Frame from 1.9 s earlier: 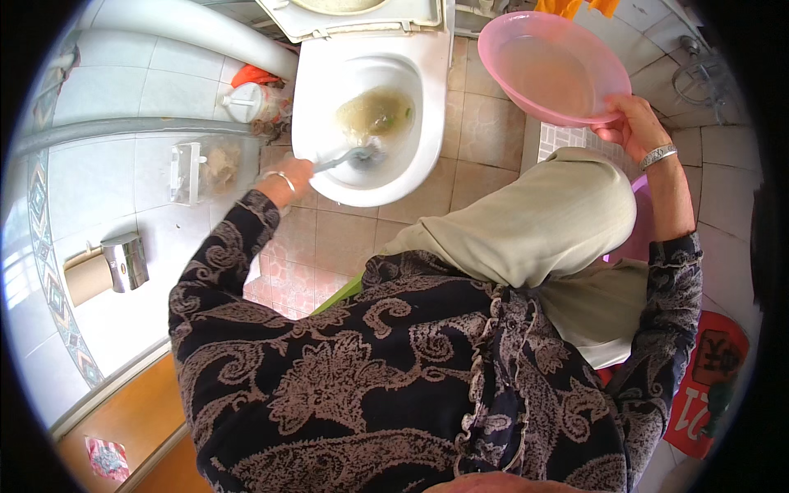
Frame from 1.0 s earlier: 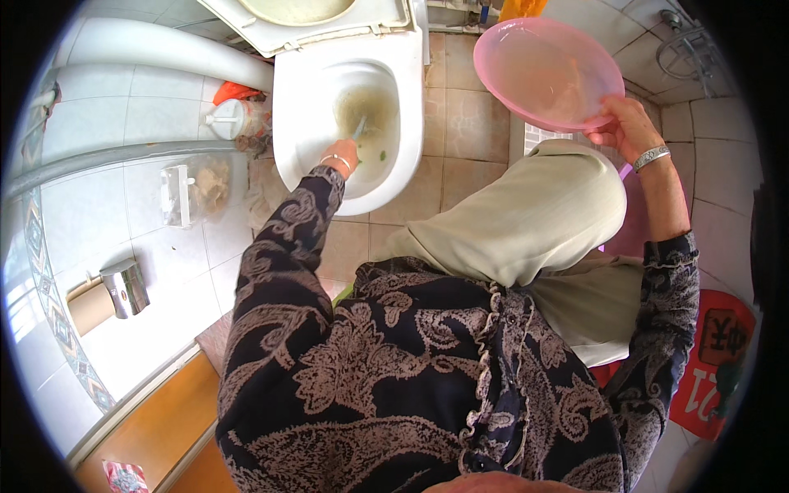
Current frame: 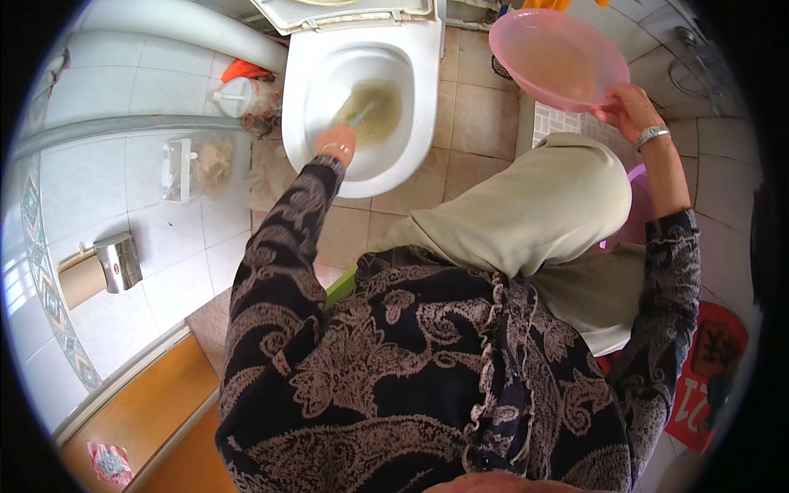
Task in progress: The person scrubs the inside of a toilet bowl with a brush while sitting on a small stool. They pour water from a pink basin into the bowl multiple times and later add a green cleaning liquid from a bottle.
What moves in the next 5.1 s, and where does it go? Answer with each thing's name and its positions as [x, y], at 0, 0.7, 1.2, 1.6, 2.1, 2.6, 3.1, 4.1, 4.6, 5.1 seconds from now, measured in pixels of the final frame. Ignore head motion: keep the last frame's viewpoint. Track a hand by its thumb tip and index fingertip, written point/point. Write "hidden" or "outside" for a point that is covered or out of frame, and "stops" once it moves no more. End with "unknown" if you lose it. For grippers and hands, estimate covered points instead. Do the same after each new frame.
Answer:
grey toilet brush: [356, 120] [351, 122] [354, 116] [350, 115] [350, 121] [352, 125] [336, 123] [361, 128] [364, 121] [355, 118]
small pink plastic basin: [558, 60] [553, 61] [563, 63] [557, 58] [576, 64] [574, 65] [572, 63] [573, 70] [574, 68] [581, 69]
left hand: [345, 136]/[343, 134] [341, 139]/[339, 143] [350, 134]/[346, 133] [334, 138]/[331, 134] [326, 146]/[327, 135] [333, 150]/[333, 145] [308, 144]/[308, 141] [352, 155]/[347, 152] [355, 145]/[350, 137] [334, 144]/[330, 146]
right hand: [606, 86]/[598, 89] [598, 80]/[591, 85] [607, 84]/[598, 89] [606, 83]/[596, 89] [622, 97]/[614, 99] [622, 101]/[614, 103] [617, 89]/[610, 95] [619, 99]/[612, 99] [621, 96]/[611, 99] [624, 101]/[616, 101]

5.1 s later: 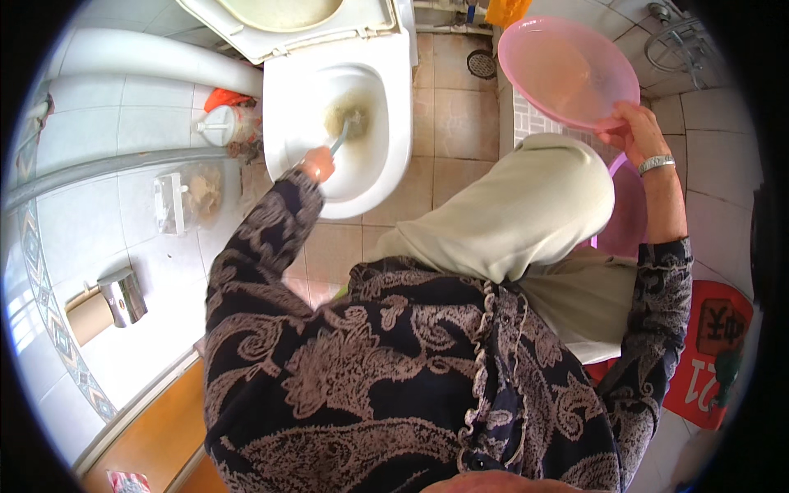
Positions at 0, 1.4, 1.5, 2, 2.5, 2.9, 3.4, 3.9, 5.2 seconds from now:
grey toilet brush: [341, 137] [333, 141] [326, 141] [337, 136] [338, 137] [327, 135] [349, 138] [323, 188] [358, 174]
small pink plastic basin: [568, 74] [576, 68] [576, 70] [573, 71] [575, 71] [573, 79] [580, 73] [579, 81] [468, 68]
left hand: [323, 165]/[319, 166] [310, 170]/[307, 167] [300, 173]/[298, 164] [311, 161]/[309, 158] [319, 155]/[318, 152] [305, 161]/[305, 156] [324, 158]/[326, 156] [291, 206]/[292, 204] [335, 202]/[334, 199]
right hand: [615, 106]/[605, 105] [622, 103]/[612, 104] [622, 105]/[613, 106] [619, 103]/[611, 106] [620, 105]/[611, 104] [618, 108]/[611, 110] [626, 109]/[619, 111] [624, 116]/[616, 118] [516, 72]/[512, 58]

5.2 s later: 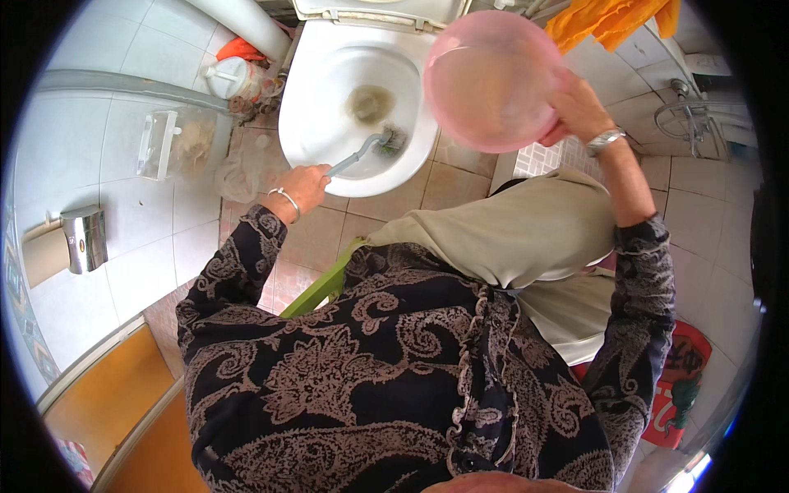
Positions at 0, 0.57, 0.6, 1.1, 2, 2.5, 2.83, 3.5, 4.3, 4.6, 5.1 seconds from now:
grey toilet brush: [355, 158] [325, 117] [323, 114] [343, 109] [345, 113] [335, 111] [339, 112] [334, 116] [368, 114] [348, 85] [306, 163]
small pink plastic basin: [494, 81] [482, 18] [505, 21] [615, 85] [622, 115] [621, 114] [618, 115] [613, 100] [615, 109] [611, 110] [615, 121]
left hand: [325, 180]/[324, 178] [299, 151]/[300, 139] [295, 152]/[295, 140] [325, 127]/[322, 128] [317, 138]/[321, 116] [320, 131]/[313, 130] [321, 126]/[318, 129] [317, 134]/[313, 135] [339, 158]/[338, 137] [291, 116]/[312, 93] [263, 177]/[273, 167]
right hand: [538, 96]/[535, 83] [550, 52]/outside [567, 52]/[568, 2] [649, 129]/[656, 118] [650, 161]/[648, 150] [650, 161]/[648, 147] [648, 162]/[645, 148] [644, 152]/[642, 138] [641, 159]/[638, 148] [638, 158]/[635, 147] [637, 171]/[632, 158]

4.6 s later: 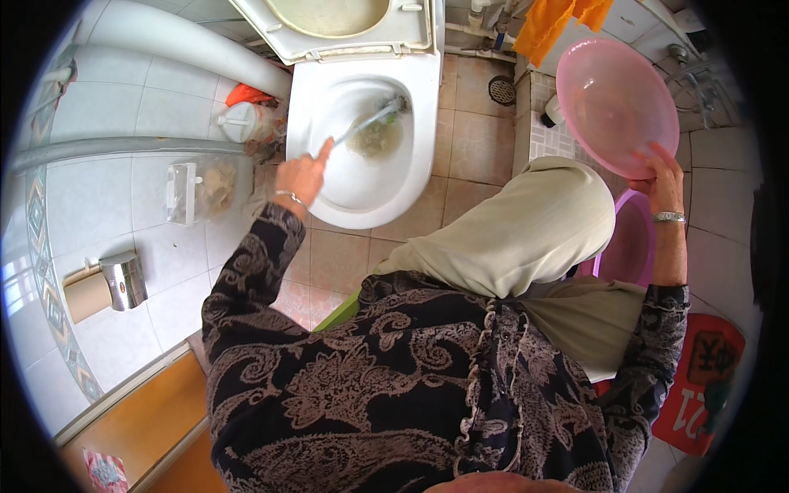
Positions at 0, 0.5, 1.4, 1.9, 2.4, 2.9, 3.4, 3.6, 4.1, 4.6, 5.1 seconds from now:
grey toilet brush: [359, 127] [331, 204] [305, 189] [343, 161] [341, 195] [331, 176] [330, 172] [334, 172] [357, 160] [397, 170] [401, 160]
small pink plastic basin: [616, 108] [622, 119] [599, 146] [636, 155] [653, 265] [633, 272] [627, 238] [656, 223] [622, 93] [496, 130] [496, 78]
left hand: [310, 162]/[326, 139] [292, 221]/[301, 211] [270, 201]/[263, 202] [312, 190]/[312, 184] [324, 220]/[321, 214] [311, 200]/[309, 196] [302, 200]/[299, 203] [312, 193]/[310, 194] [344, 185]/[352, 191] [401, 202]/[402, 205] [399, 202]/[400, 206]
right hand: [650, 156]/[646, 143] [652, 168]/[646, 155] [639, 183]/[629, 169] [669, 195]/[662, 184] [655, 298]/[651, 296] [628, 299]/[642, 306] [628, 285]/[629, 284] [663, 264]/[659, 257] [667, 136]/[655, 120] [541, 126]/[537, 128] [537, 83]/[535, 88]

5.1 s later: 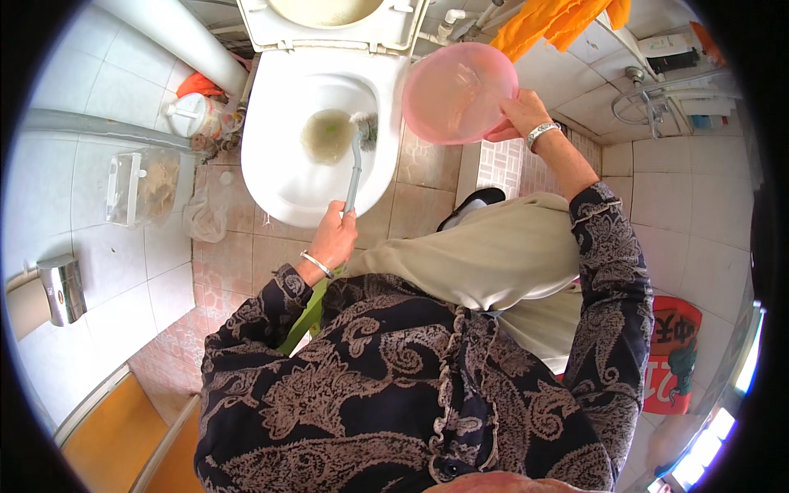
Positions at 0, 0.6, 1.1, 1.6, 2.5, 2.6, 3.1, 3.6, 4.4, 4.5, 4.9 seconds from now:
grey toilet brush: [356, 169] [339, 181] [354, 181] [348, 208] [325, 164] [313, 144] [302, 178] [324, 176] [281, 133] [288, 137] [288, 138]
small pink plastic basin: [460, 94] [423, 94] [321, 74] [338, 145] [396, 60] [427, 50] [520, 78] [576, 128] [576, 144] [571, 148] [570, 148]
left hand: [353, 212]/[353, 216] [340, 218]/[341, 221] [356, 218]/[356, 221] [354, 218]/[356, 215] [311, 204]/[309, 192] [296, 185]/[295, 171] [270, 190]/[274, 188] [293, 201]/[295, 193] [289, 181]/[289, 175] [290, 185]/[292, 181] [287, 170]/[292, 169]
right hand: [500, 102]/[497, 106] [478, 97]/[471, 100] [359, 62]/[365, 66] [367, 115]/[379, 121] [458, 57]/[452, 68] [495, 53]/[484, 62] [578, 104]/[563, 101] [614, 171]/[603, 160] [613, 185]/[603, 176] [611, 186]/[600, 178] [609, 189]/[597, 180]

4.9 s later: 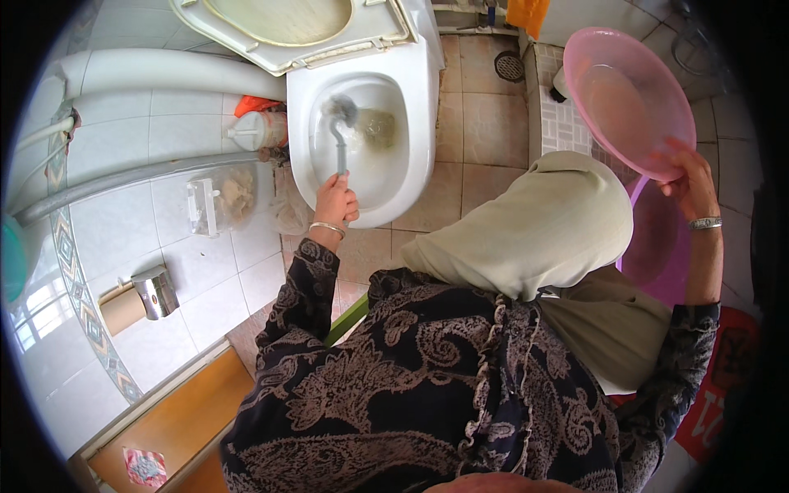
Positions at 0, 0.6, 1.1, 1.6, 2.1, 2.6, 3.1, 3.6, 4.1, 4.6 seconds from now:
grey toilet brush: [340, 144] [352, 129] [357, 158] [351, 181] [352, 165] [366, 168] [363, 169] [371, 161] [401, 137] [395, 145]
small pink plastic basin: [629, 104] [622, 113] [638, 119] [667, 197] [637, 87] [390, 63] [685, 149] [651, 214] hidden hidden
left hand: [346, 174]/[352, 171] [354, 175]/[348, 157] [326, 193]/[332, 175] [335, 203]/[338, 205] [342, 194]/[338, 191] [360, 194]/[359, 198] [346, 185]/[358, 186] [371, 167]/[374, 168] [426, 149]/[437, 146] [433, 150]/[443, 153]
right hand: [675, 151]/[664, 140] [667, 152]/[658, 144] [676, 164]/[670, 162] [676, 243]/[679, 249] [692, 123]/[680, 109] [459, 61]/[449, 40] [705, 187]/[702, 187] [685, 91]/[677, 93] [430, 177]/[425, 155] [431, 165]/[422, 142]

